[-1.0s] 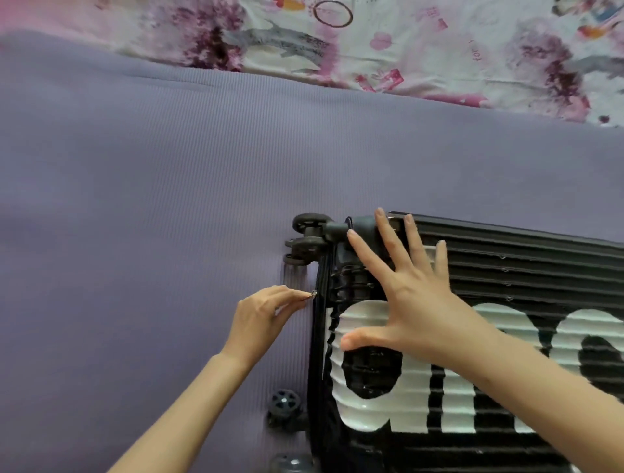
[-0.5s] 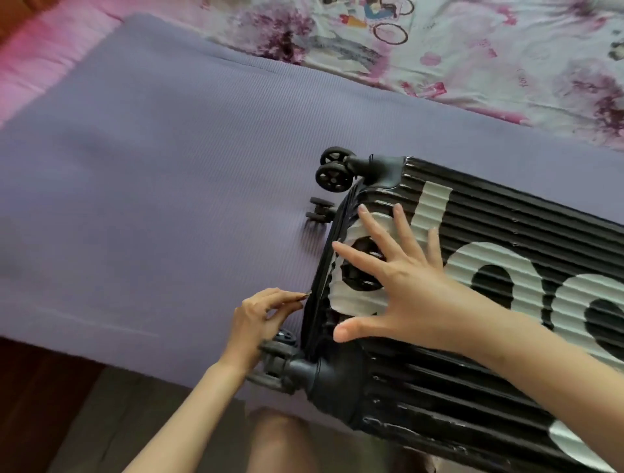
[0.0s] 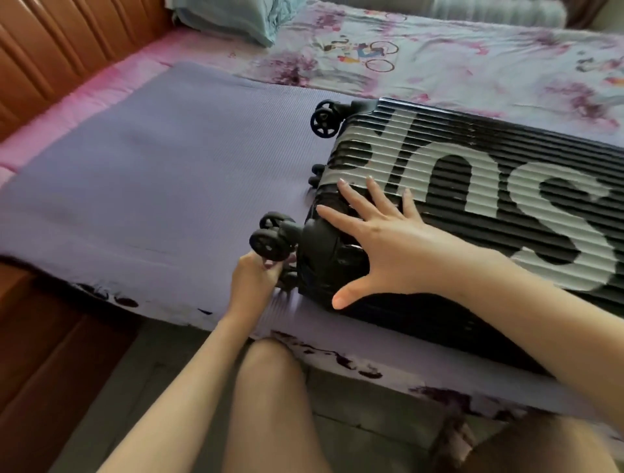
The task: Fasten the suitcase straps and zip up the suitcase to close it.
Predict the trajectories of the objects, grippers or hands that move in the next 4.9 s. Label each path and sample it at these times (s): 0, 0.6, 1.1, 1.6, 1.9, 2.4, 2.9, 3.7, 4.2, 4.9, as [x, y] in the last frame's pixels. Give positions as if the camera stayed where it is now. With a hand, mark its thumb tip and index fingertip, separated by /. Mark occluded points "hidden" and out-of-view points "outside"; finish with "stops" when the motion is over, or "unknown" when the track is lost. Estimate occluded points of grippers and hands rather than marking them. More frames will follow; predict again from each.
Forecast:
silver metal zipper pull: [301, 242] [296, 285] [344, 313] [377, 324] [377, 323] [430, 343] [551, 376] outside outside outside
left hand: [289, 259]/[286, 264] [294, 294]/[296, 284] [349, 333]/[344, 312] [380, 355]/[391, 329] [343, 340]/[368, 317] [477, 319]/[511, 251] [473, 307]/[508, 247] outside outside outside
right hand: [330, 304]/[317, 198] [342, 270]/[319, 195] [385, 299]/[374, 264] [378, 334]/[369, 325] [378, 328]/[371, 330] [440, 349]/[431, 347] [560, 389]/[549, 390] outside outside outside

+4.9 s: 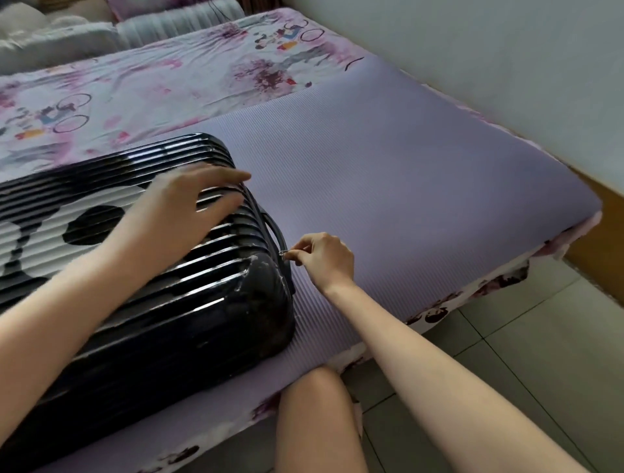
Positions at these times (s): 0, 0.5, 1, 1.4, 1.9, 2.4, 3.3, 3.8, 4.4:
silver metal zipper pull: [284, 254] [277, 242] stops
silver metal zipper pull: hidden hidden hidden hidden hidden [252, 188] [276, 239] [277, 232] hidden
left hand: [247, 197]/[256, 174] [220, 150]/[204, 126] [211, 130]/[204, 120] [181, 129]/[183, 123] [208, 110]/[205, 122] [222, 121]/[213, 132] [222, 134]/[210, 141] [239, 168]/[235, 156] [232, 164]/[231, 148]
right hand: [284, 249]/[290, 253] [276, 237]/[283, 239] [270, 171]/[250, 165] [221, 183]/[199, 189] [209, 176]/[208, 180] [259, 183]/[255, 188] [283, 235]/[278, 236] [278, 246]/[280, 244] [285, 232]/[280, 225]

